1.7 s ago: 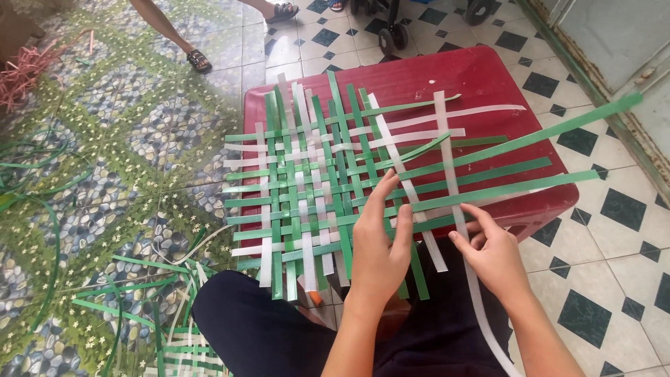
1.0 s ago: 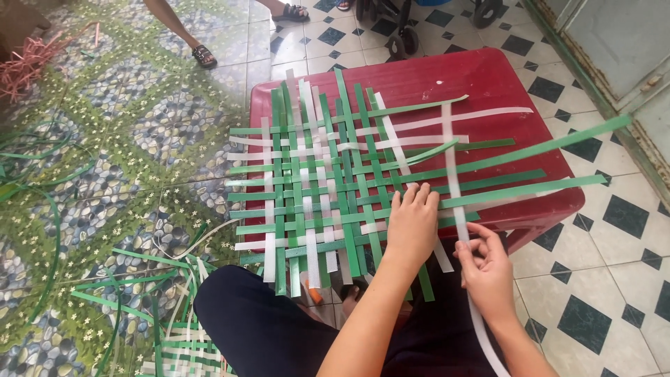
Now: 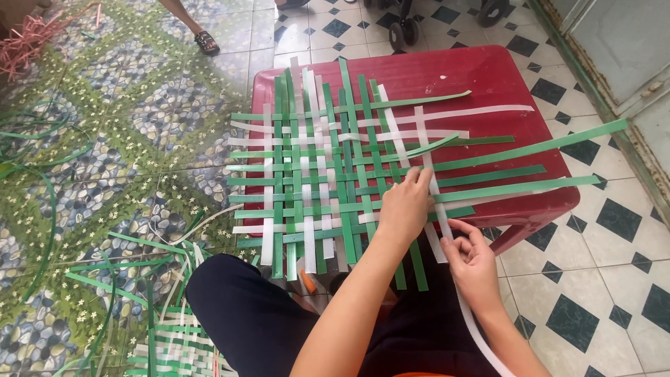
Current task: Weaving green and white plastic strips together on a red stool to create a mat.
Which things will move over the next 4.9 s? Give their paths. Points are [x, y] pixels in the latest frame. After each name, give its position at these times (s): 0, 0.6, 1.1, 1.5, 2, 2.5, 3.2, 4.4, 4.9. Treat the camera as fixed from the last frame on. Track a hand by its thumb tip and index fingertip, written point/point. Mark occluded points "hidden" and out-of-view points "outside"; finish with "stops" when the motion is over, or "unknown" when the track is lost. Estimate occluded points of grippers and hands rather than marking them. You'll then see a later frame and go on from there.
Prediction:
long translucent white plastic strip: [448, 239] [455, 242] [449, 239] [448, 243] [447, 243] [478, 243] [468, 246] [447, 247] [449, 259]
left hand: [429, 202]/[426, 178] [438, 207]/[432, 181] [439, 211]/[436, 184] [440, 211]/[434, 191] [440, 213]/[436, 189] [441, 227]/[439, 187] [449, 228]/[437, 184] [443, 219]/[436, 185] [443, 219]/[434, 181]
right hand: [445, 240]/[450, 221] [456, 257]/[455, 238] [450, 258]/[451, 220] [447, 264]/[449, 222] [446, 265]/[449, 223] [472, 256]/[473, 219] [472, 262]/[466, 228] [448, 247]/[448, 236] [453, 263]/[447, 255]

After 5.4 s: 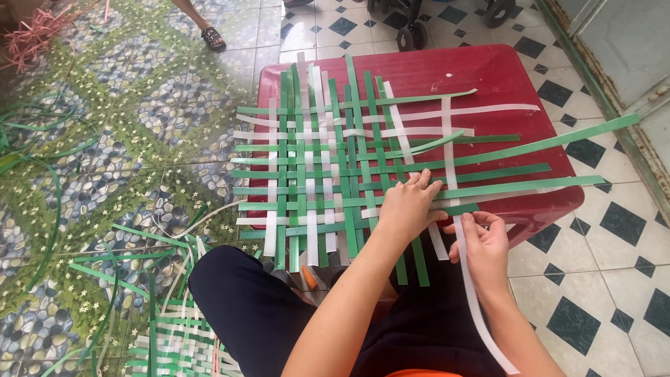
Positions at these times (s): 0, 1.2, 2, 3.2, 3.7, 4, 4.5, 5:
long translucent white plastic strip: [461, 237] [467, 244] [474, 239] [484, 238] [459, 243] [465, 250] [467, 223] [455, 218]
left hand: [445, 217]/[440, 184] [444, 200]/[437, 188] [444, 193]/[432, 191] [444, 193]/[432, 191] [429, 196]/[438, 177] [427, 198]/[442, 179] [428, 200]/[442, 182] [448, 222]/[433, 188]
right hand: [469, 215]/[475, 213] [469, 224]/[474, 216] [484, 214]/[480, 217] [477, 215]/[468, 231] [455, 218]/[443, 234] [455, 223]/[458, 242] [468, 182]/[483, 173] [468, 201]/[467, 176]

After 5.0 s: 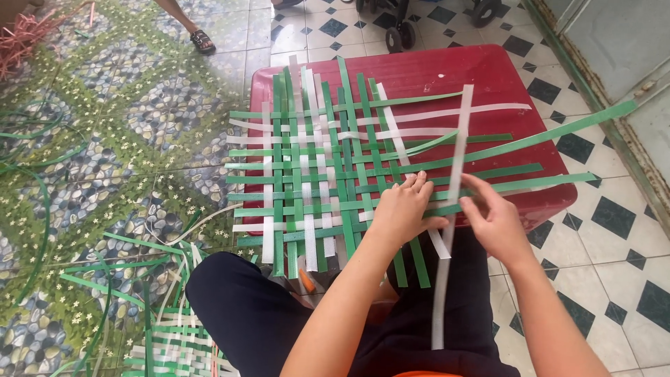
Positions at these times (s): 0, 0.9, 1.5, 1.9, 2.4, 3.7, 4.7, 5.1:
long translucent white plastic strip: [450, 218] [457, 212] [443, 203] [433, 185] [436, 185] [476, 169] [480, 183] [476, 182]
left hand: [444, 222]/[427, 188] [445, 231]/[426, 186] [447, 231]/[427, 185] [447, 214]/[432, 176] [454, 222]/[441, 185] [437, 184]/[435, 180] [440, 179]/[433, 175] [439, 180]/[431, 175]
right hand: [463, 201]/[462, 176] [460, 218]/[446, 239] [461, 255]/[456, 247] [465, 216]/[460, 212] [437, 177]/[442, 177] [474, 171]/[478, 172] [479, 181]/[489, 180] [477, 180]/[484, 179]

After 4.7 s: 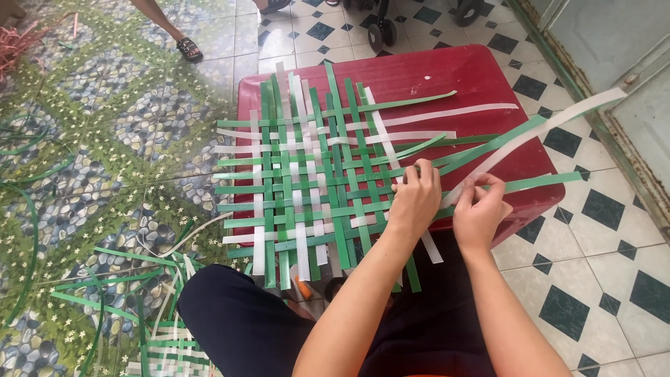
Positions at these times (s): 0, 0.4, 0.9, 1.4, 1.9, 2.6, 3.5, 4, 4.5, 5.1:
long translucent white plastic strip: [468, 183] [464, 181] [434, 198] [429, 199] [432, 203] [432, 203] [436, 204] [417, 176] stops
long light green plastic strip: [442, 162] [439, 165] [425, 166] stops
left hand: [429, 180]/[421, 176] [428, 182]/[420, 176] [412, 186]/[416, 181] [413, 187]/[413, 156] [406, 181]/[405, 153] [409, 182]/[411, 161] [412, 180]/[411, 161] [411, 180]/[409, 158] [419, 180]/[411, 160] [429, 183]/[411, 160]
right hand: [467, 181]/[477, 179] [465, 180]/[472, 179] [435, 192]/[441, 189] [444, 184]/[444, 180] [441, 150]/[433, 153] [440, 151]/[438, 160] [410, 136]/[411, 128] [406, 111]/[407, 108] [432, 120]/[431, 120] [467, 114]/[461, 108]

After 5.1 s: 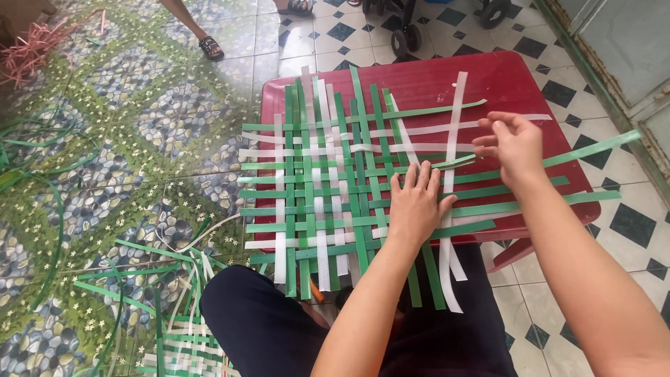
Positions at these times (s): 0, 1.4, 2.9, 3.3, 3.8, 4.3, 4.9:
long translucent white plastic strip: [447, 191] [458, 193] [455, 200] [455, 202] [454, 207] stops
left hand: [456, 195]/[437, 170] [466, 206]/[438, 170] [434, 147]/[433, 144] [442, 144]/[437, 144] stops
right hand: [499, 125]/[493, 118] [471, 119]/[477, 111] [462, 129]/[473, 130] [453, 133]/[470, 135] [474, 124]/[481, 128] [536, 122]/[551, 134] [540, 115]/[541, 136]

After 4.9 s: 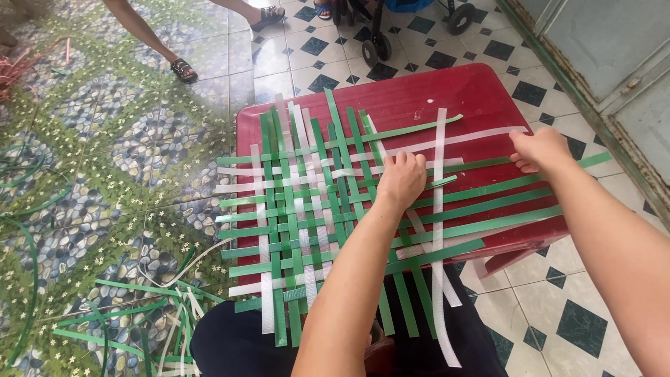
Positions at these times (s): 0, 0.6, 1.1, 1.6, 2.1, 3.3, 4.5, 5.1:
right hand: [513, 133]/[516, 153] [515, 125]/[525, 139] [495, 123]/[497, 121] [491, 120]/[505, 116] [436, 129]/[443, 123] [461, 131]/[465, 134] [445, 175]/[442, 172] [441, 181]/[442, 175]

